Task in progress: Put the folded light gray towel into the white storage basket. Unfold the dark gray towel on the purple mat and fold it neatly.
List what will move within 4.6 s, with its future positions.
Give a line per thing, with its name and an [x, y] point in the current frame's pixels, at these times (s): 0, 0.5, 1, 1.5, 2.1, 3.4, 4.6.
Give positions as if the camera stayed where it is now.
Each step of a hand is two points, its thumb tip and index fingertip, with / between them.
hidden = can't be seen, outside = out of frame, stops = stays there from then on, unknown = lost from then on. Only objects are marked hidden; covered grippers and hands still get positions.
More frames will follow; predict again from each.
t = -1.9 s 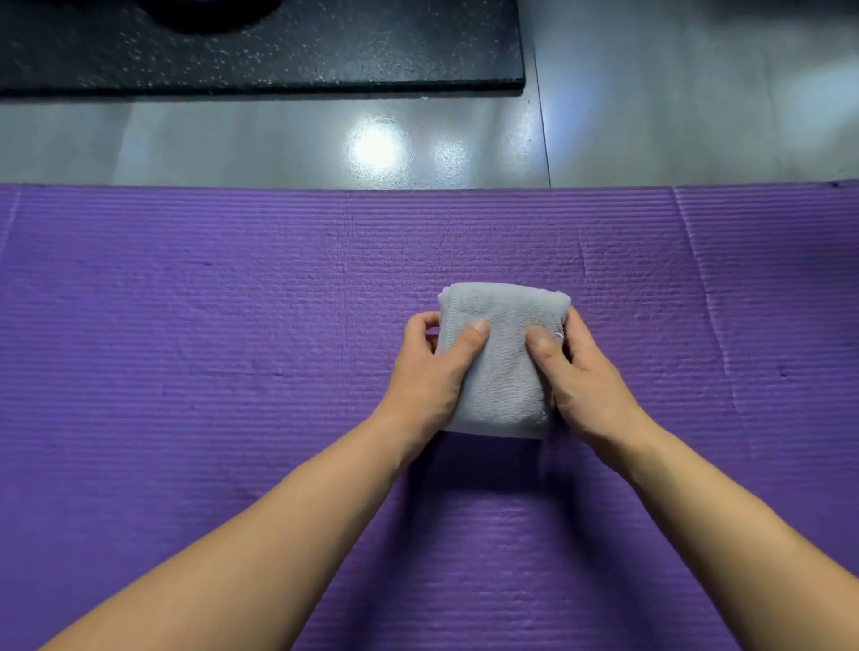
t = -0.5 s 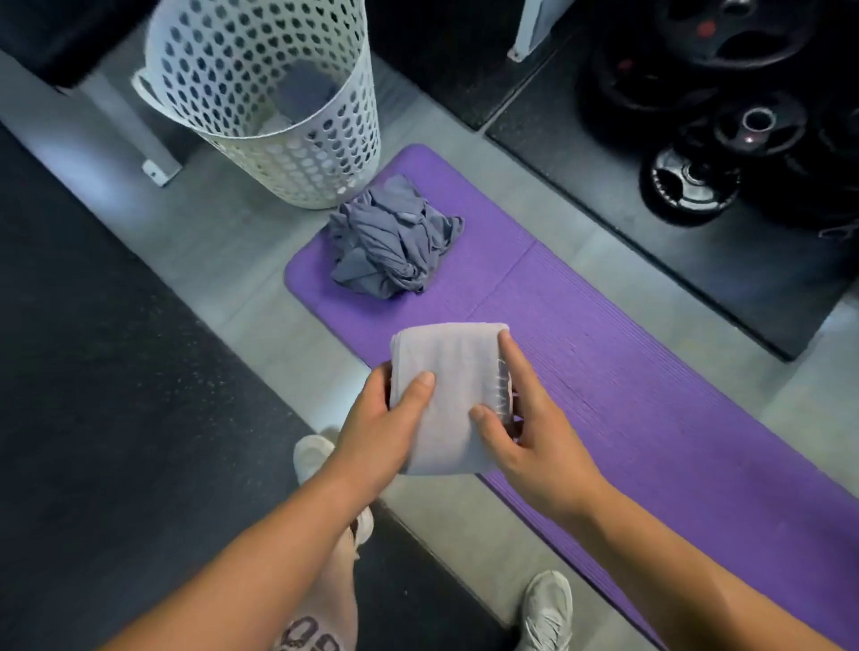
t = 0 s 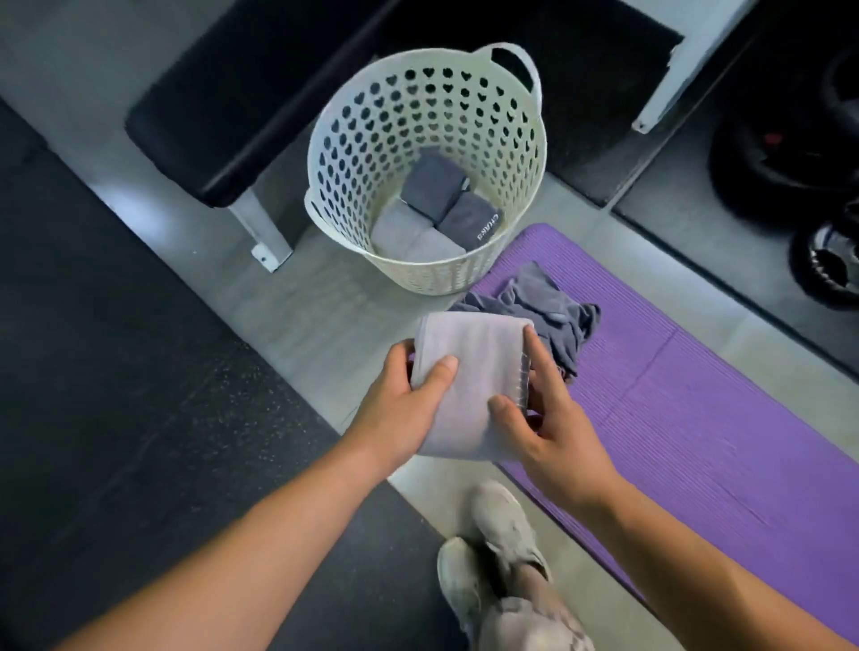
folded light gray towel: [470, 384] [427, 187] [459, 189] [474, 192] [476, 201] stops
left hand: [451, 354]/[435, 345] [414, 162]/[406, 168] [452, 176]/[450, 178] [467, 180]/[465, 185] [464, 198]/[474, 167] [445, 164]/[445, 160] [518, 319]/[515, 307]
right hand: [496, 398]/[529, 327] [436, 187]/[474, 148] [467, 194]/[496, 178] [485, 198]/[511, 180] [487, 210]/[514, 192] [470, 196]/[478, 196] [531, 364]/[543, 358]

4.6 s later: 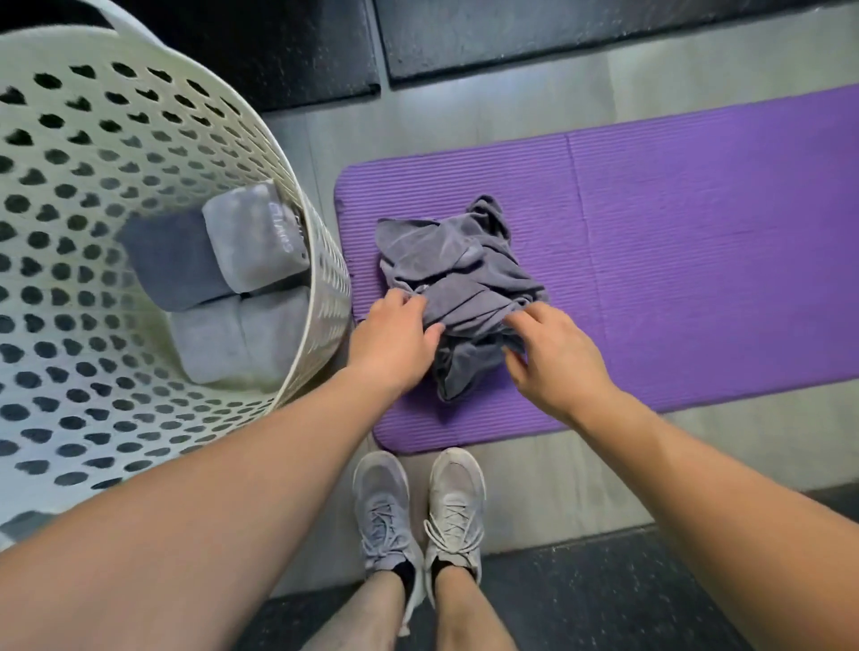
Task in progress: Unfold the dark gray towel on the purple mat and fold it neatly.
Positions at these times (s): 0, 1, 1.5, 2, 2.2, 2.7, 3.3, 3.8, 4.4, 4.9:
dark gray towel with white logo: [459, 289] [497, 317] [764, 321] outside outside outside [776, 268] [771, 264] [805, 253] outside
left hand: [441, 321]/[423, 306] [484, 292]/[486, 289] [742, 214]/[708, 253] outside outside [849, 233]/[822, 263] [767, 225]/[750, 229] [773, 203]/[779, 207] [827, 197]/[835, 188] outside
right hand: [509, 352]/[512, 330] [514, 320]/[528, 308] [764, 261]/[770, 268] outside outside outside [814, 229]/[801, 223] [816, 213]/[800, 204] [834, 207]/[816, 189] outside

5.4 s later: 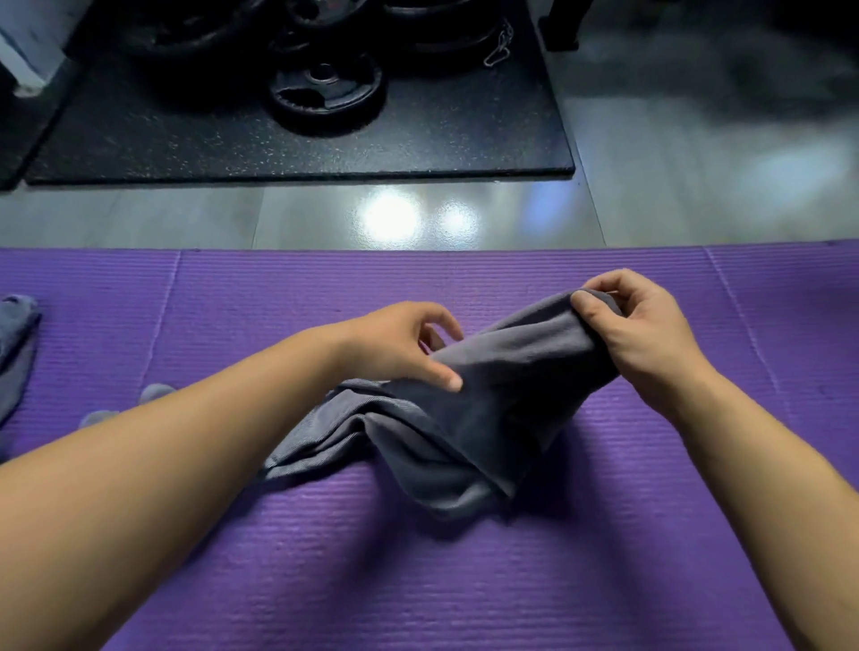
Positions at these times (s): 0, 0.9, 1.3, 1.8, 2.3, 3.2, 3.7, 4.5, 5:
dark gray towel with white logo: [450, 409] [502, 448] [572, 440] [555, 439] [545, 446] [562, 439] [544, 428] [535, 410] [497, 411]
left hand: [462, 384]/[460, 350] [597, 398]/[616, 351] [668, 414]/[624, 395] [606, 339]/[589, 328] [598, 339]/[565, 325] [607, 311]/[581, 316] [552, 318]/[540, 329] [462, 313]/[442, 307] [449, 323]/[416, 314]
right hand: [572, 294]/[578, 301] [610, 399]/[597, 401] [783, 427]/[751, 428] [799, 474]/[782, 476] [780, 493]/[774, 497] [706, 352]/[693, 346] [615, 302]/[602, 279] [683, 277]/[683, 252] [483, 303]/[488, 307]

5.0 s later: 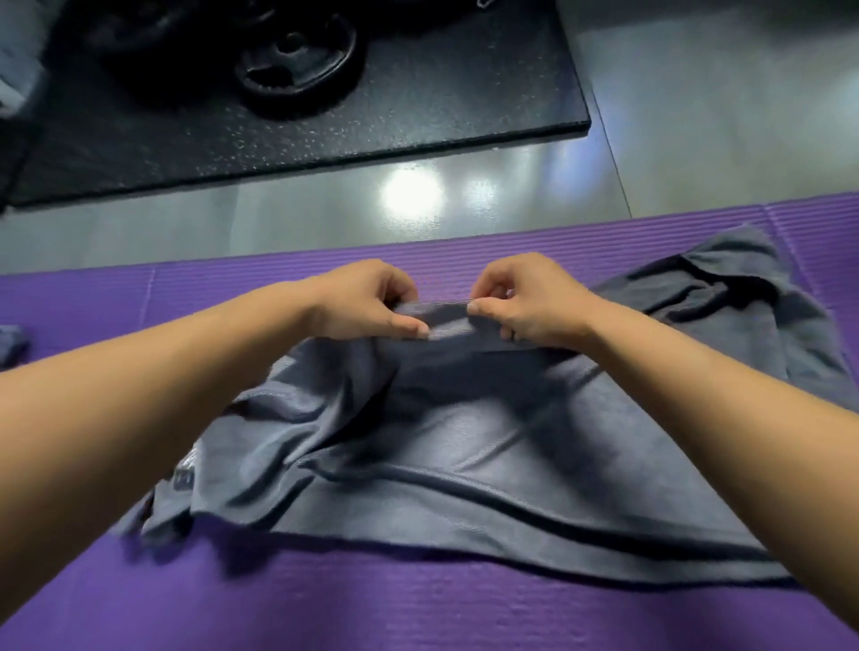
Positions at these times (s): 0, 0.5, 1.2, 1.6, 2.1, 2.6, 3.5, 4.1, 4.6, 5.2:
dark gray towel with white logo: [490, 436] [436, 447] [344, 430] [366, 394] [323, 413] [321, 420] [316, 437] [348, 456] [444, 423] [449, 426]
left hand: [428, 333]/[390, 324] [252, 345]/[235, 347] [122, 329]/[111, 332] [121, 291]/[120, 306] [144, 438]/[136, 444] [46, 437]/[44, 453] [41, 511]/[24, 532] [225, 584]/[229, 567] [368, 519]/[372, 516] [363, 546]/[357, 541]
right hand: [468, 306]/[475, 310] [395, 292]/[396, 267] [284, 277]/[280, 276] [212, 356]/[227, 352] [208, 423]/[235, 386] [216, 468]/[271, 428] [234, 519]/[281, 490] [492, 644]/[500, 635] [502, 579]/[510, 558] [508, 548]/[514, 545]

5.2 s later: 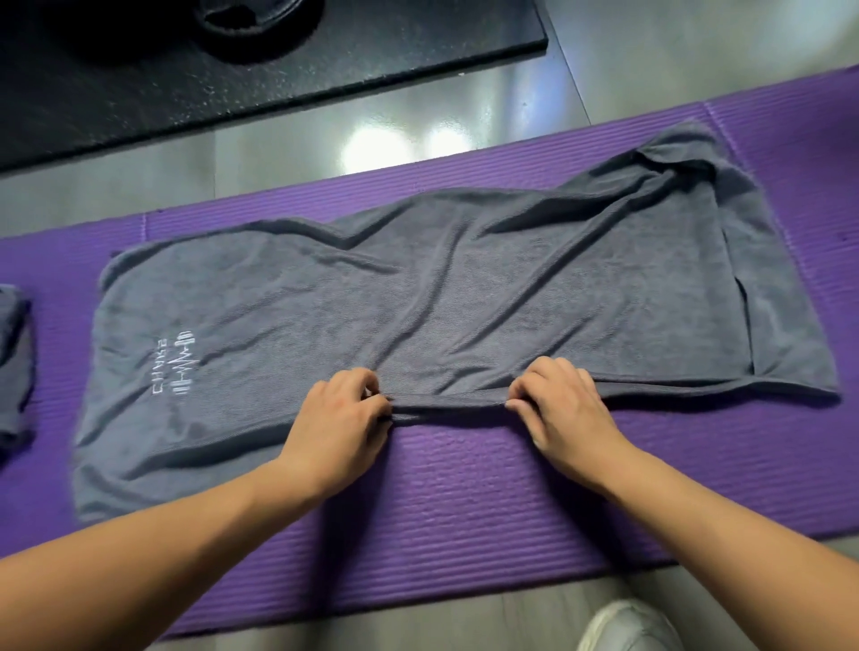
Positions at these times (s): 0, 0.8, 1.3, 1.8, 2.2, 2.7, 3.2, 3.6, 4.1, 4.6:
dark gray towel with white logo: [450, 311] [419, 339] [453, 332] [483, 313] [467, 324] [470, 337] [470, 330] [476, 323] [484, 303] [506, 293]
left hand: [387, 423]/[380, 422] [427, 423]/[431, 388] [575, 375]/[569, 318] [588, 349]/[557, 282] [584, 312]/[541, 266] [560, 284]/[504, 221] [534, 251]/[482, 207] [540, 260]/[502, 219] [677, 383]/[660, 328] [726, 321]/[713, 311]
right hand: [510, 403]/[515, 404] [637, 364]/[637, 356] [785, 350]/[810, 378] outside [821, 236]/[829, 234] [718, 131]/[733, 125] [753, 122]/[775, 109] [846, 331]/outside outside outside

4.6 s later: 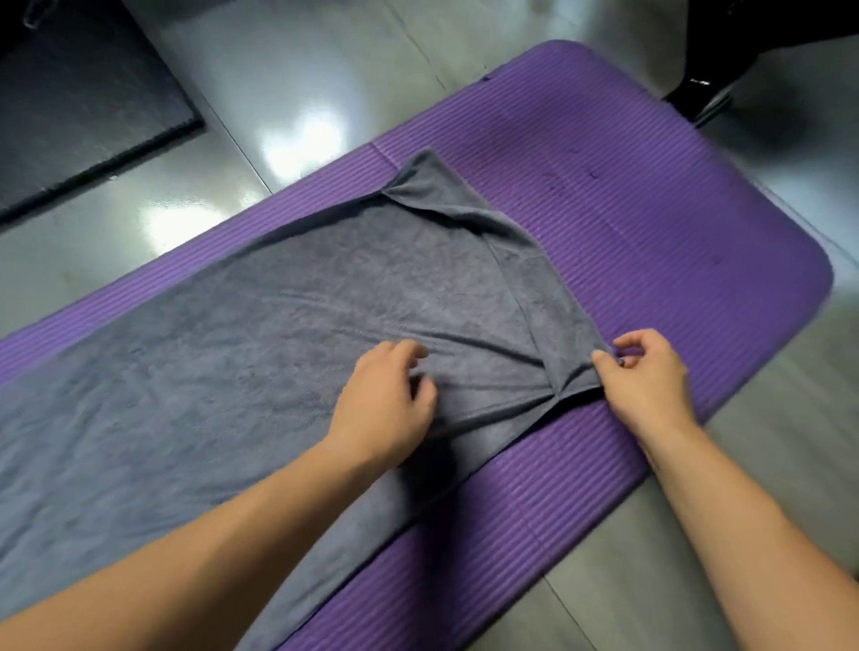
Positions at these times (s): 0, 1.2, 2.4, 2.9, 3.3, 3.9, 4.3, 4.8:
dark gray towel with white logo: [188, 443] [245, 370] [343, 391] [325, 392] [319, 402] [140, 498] [85, 541] [78, 546]
left hand: [425, 373]/[423, 360] [506, 269]/[502, 271] [402, 200]/[397, 189] [361, 170]/[368, 168] [373, 190]/[370, 189] [360, 570]/[348, 542] [332, 597]/[338, 599] [235, 558]/[239, 543]
right hand: [591, 352]/[612, 349] [581, 365]/[600, 355] [593, 359]/[600, 371] [571, 365]/[598, 369] [573, 372]/[602, 365] [577, 357]/[601, 363] [589, 370]/[614, 337] [503, 338]/[521, 340]

